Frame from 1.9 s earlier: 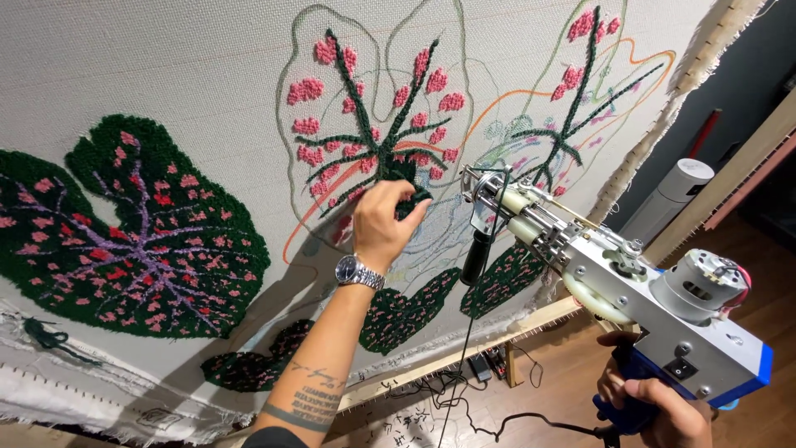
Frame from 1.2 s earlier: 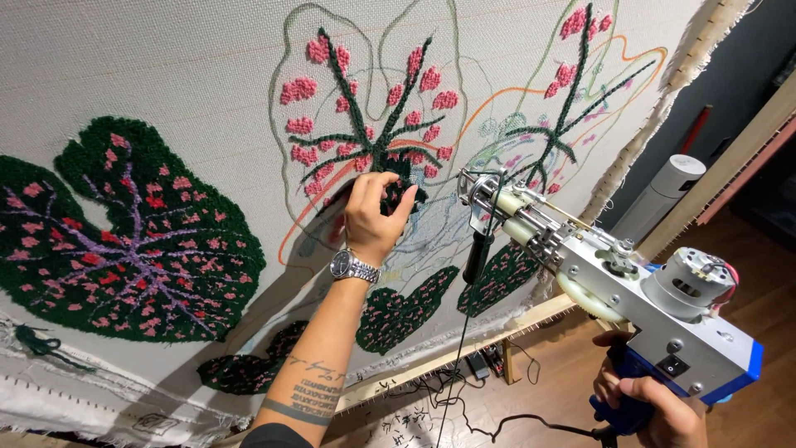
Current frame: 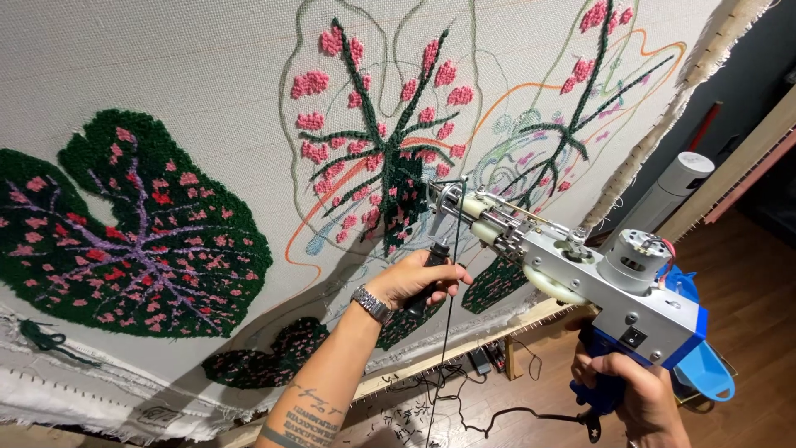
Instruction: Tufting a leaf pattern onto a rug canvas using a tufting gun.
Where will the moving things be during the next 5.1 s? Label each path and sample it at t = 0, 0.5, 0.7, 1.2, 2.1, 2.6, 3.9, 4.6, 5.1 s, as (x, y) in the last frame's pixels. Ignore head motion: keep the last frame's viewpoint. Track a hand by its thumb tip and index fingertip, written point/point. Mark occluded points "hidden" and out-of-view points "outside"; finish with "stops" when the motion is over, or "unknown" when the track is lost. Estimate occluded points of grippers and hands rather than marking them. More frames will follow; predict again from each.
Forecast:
silver and blue tufting gun: (570, 274) (569, 269) (562, 262) (523, 253) (537, 248) (589, 262) (554, 262) (517, 253) (551, 258)
left hand: (460, 272)/(466, 281) (458, 266)/(465, 275) (456, 252)/(450, 264) (447, 241)/(448, 243) (449, 229)/(454, 231) (468, 257)/(474, 259) (462, 262)/(457, 270) (448, 237)/(440, 236) (449, 253)/(451, 247)
right hand: (599, 358)/(583, 338) (597, 354)/(579, 331) (588, 348)/(572, 333) (549, 337)/(543, 325) (564, 332)/(556, 323) (622, 364)/(601, 327) (586, 347)/(575, 343) (540, 331)/(529, 312) (573, 342)/(562, 335)

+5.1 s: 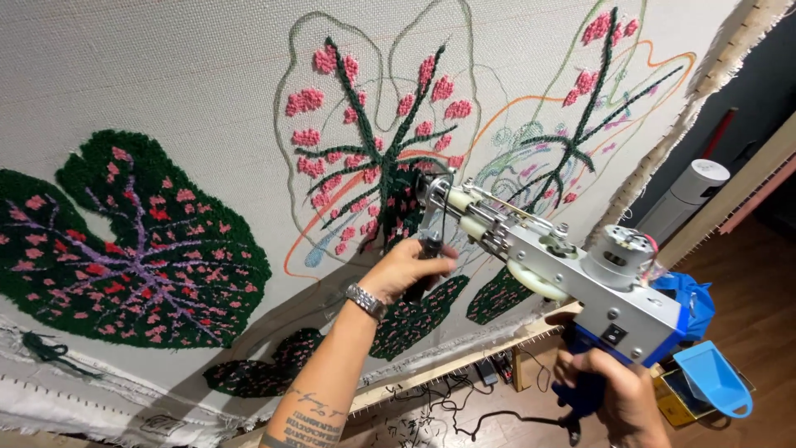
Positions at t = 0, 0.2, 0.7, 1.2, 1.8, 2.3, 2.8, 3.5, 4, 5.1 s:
silver and blue tufting gun: (557, 271) (579, 282) (575, 287) (569, 284) (533, 268) (546, 263) (594, 287) (578, 292) (553, 276) (545, 253)
left hand: (453, 266)/(456, 259) (466, 284)/(470, 279) (475, 292)/(469, 295) (473, 292)/(466, 294) (461, 261)/(459, 247) (463, 256)/(461, 251) (472, 280)/(474, 285) (480, 299)/(474, 298) (465, 269)/(470, 269) (450, 239)/(459, 235)
right hand: (581, 358)/(570, 350) (614, 377)/(590, 347) (604, 377)/(591, 362) (599, 373)/(585, 351) (556, 355)/(541, 334) (569, 351)/(557, 335) (630, 382)/(601, 347) (610, 380)/(585, 347) (581, 362)/(571, 355) (563, 341)/(544, 314)

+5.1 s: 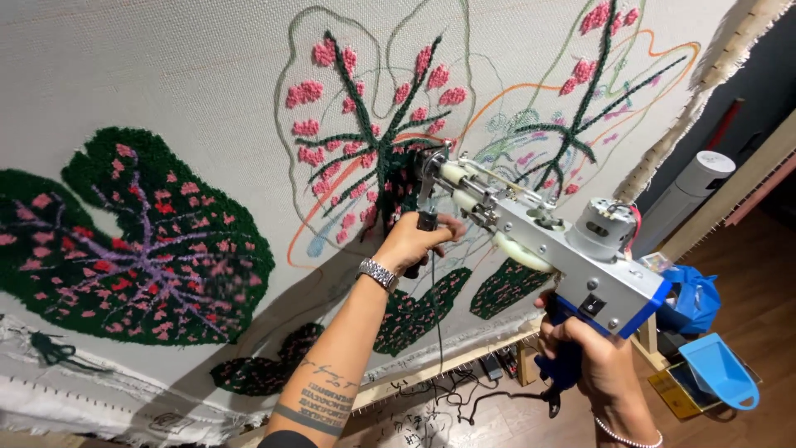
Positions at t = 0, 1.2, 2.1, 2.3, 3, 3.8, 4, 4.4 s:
silver and blue tufting gun: (542, 243) (617, 279) (608, 282) (609, 286) (594, 291) (583, 297) (579, 293) (565, 280)
left hand: (449, 231)/(457, 227) (407, 179)/(422, 181) (420, 184)/(406, 177) (415, 178)/(411, 173) (415, 180)/(409, 171) (446, 243)/(444, 236) (469, 274)/(472, 267) (465, 275)/(467, 281)
right hand: (560, 329)/(542, 303) (648, 383)/(615, 335) (640, 384)/(610, 339) (641, 389)/(611, 349) (627, 389)/(597, 350) (612, 389)/(585, 351) (607, 382)/(584, 348) (592, 369)/(582, 350)

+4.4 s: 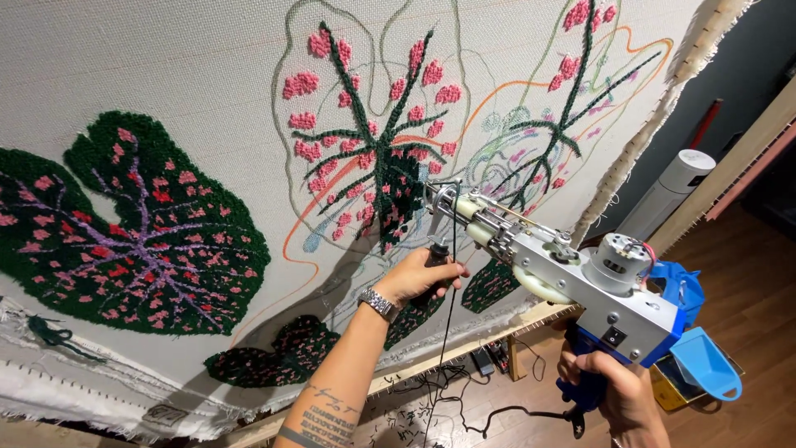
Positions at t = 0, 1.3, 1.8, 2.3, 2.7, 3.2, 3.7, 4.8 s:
silver and blue tufting gun: (557, 274) (558, 277) (539, 260) (517, 255) (525, 254) (581, 279) (567, 274) (521, 252)
left hand: (459, 269)/(461, 275) (463, 283)/(447, 284) (461, 256)/(463, 259) (457, 232)/(451, 233) (460, 229)/(450, 234) (473, 269)/(476, 272) (467, 271)/(469, 278) (452, 231)/(450, 232)
right hand: (583, 359)/(573, 341) (582, 360)/(565, 335) (567, 345)/(560, 331) (543, 333)/(535, 314) (551, 334)/(544, 317) (610, 367)/(589, 335) (597, 358)/(584, 338) (541, 329)/(531, 311)

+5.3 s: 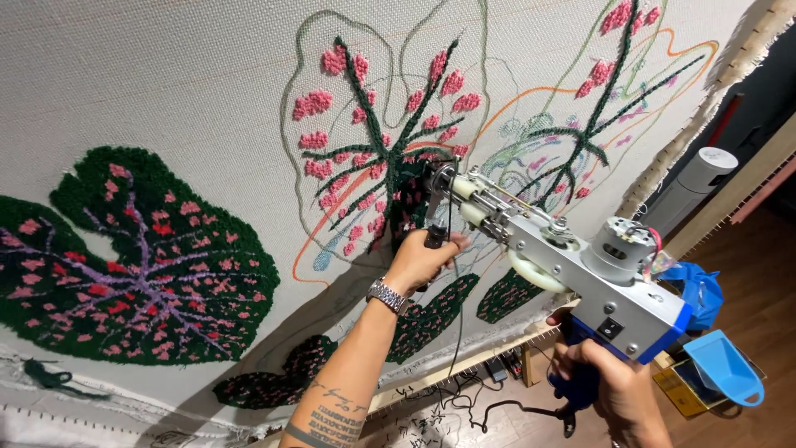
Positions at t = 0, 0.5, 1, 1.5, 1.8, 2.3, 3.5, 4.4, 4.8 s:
silver and blue tufting gun: (552, 259) (607, 292) (584, 289) (573, 279) (546, 264) (544, 261) (607, 293) (576, 277) (533, 268)
left hand: (466, 244)/(464, 244) (487, 291)/(475, 295) (477, 296)/(465, 303) (478, 289)/(472, 285) (467, 260)/(462, 256) (467, 250)/(463, 243) (480, 282)/(473, 288) (471, 273)/(459, 282) (460, 261)/(440, 267)
right hand: (577, 349)/(565, 330) (644, 398)/(607, 351) (617, 381)/(596, 353) (604, 371)/(579, 340) (570, 352)/(552, 326) (568, 348)/(551, 325) (648, 391)/(626, 356) (610, 365)/(596, 349) (562, 348)/(549, 328)

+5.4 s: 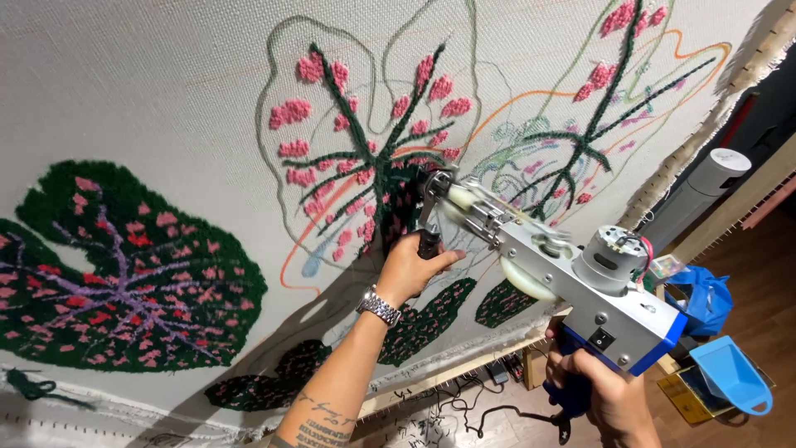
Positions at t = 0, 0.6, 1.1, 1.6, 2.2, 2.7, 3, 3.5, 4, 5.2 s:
silver and blue tufting gun: (545, 269) (570, 279) (619, 300) (593, 300) (628, 315) (616, 315) (615, 321) (612, 317) (594, 309) (586, 306)
left hand: (461, 255)/(440, 261) (465, 267)/(446, 271) (473, 288)/(467, 292) (471, 297)/(460, 298) (429, 199)/(424, 196) (431, 217)/(414, 202) (406, 207)/(403, 206) (470, 303)/(479, 292) (474, 296)/(478, 307) (487, 296)/(485, 299)
right hand: (569, 361)/(554, 333) (598, 376)/(584, 350) (653, 407)/(626, 367) (629, 403)/(615, 384) (664, 427)/(635, 382) (652, 425)/(624, 384) (653, 434)/(624, 392) (651, 425)/(619, 386) (629, 410)/(600, 374) (619, 406)/(595, 371)

